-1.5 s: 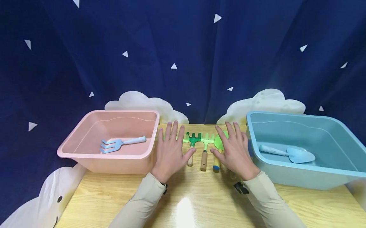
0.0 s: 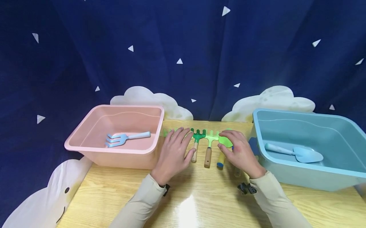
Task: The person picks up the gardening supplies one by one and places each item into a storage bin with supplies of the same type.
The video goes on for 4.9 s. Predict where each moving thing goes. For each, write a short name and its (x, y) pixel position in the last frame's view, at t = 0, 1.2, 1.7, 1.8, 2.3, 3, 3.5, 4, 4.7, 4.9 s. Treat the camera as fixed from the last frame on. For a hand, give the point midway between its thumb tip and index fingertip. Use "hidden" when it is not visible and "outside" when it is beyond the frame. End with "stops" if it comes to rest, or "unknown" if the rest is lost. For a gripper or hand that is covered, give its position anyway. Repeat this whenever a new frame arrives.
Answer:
left hand: (194, 140) (173, 143) (159, 144) (157, 144) (148, 143) (128, 148) (121, 150) stops
right hand: (221, 140) (217, 144) (214, 144) (213, 144) (212, 143) (211, 145) (210, 146) (212, 148) (209, 148) (208, 148)

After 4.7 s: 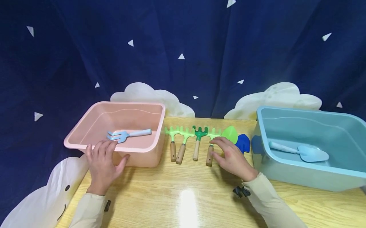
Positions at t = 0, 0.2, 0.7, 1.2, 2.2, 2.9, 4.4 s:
right hand: (212, 147) (210, 147) (207, 148) (198, 146) (182, 138) (175, 140) (173, 145)

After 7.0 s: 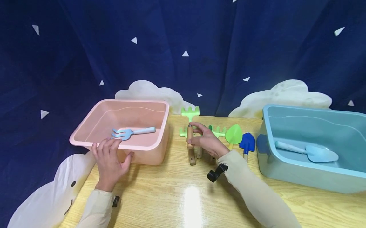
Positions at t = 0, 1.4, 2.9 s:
light green toy rake with brown wooden handle: (190, 127) (167, 117) (142, 110)
right hand: (190, 132) (169, 127) (149, 117)

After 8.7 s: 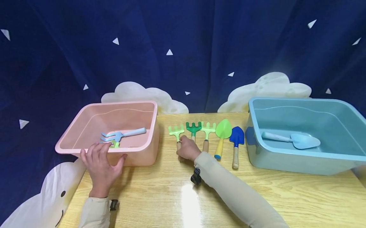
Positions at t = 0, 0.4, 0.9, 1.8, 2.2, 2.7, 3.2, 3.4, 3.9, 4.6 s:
light green toy rake with pale wooden handle: (179, 143) (178, 143) (179, 144) (177, 146) (177, 148) (177, 147) (177, 147) (177, 147) (178, 147) (185, 139)
right hand: (180, 145) (181, 145) (180, 147) (178, 153) (178, 153) (178, 153) (178, 153) (178, 153) (180, 152) (188, 145)

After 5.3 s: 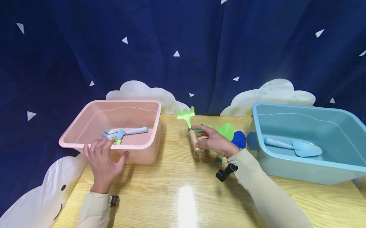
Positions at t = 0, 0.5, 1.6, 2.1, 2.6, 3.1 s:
light green toy rake with pale wooden handle: (191, 130) (191, 122) (179, 123) (167, 118) (158, 109) (151, 101)
right hand: (195, 136) (196, 129) (185, 132) (175, 128) (167, 119) (159, 110)

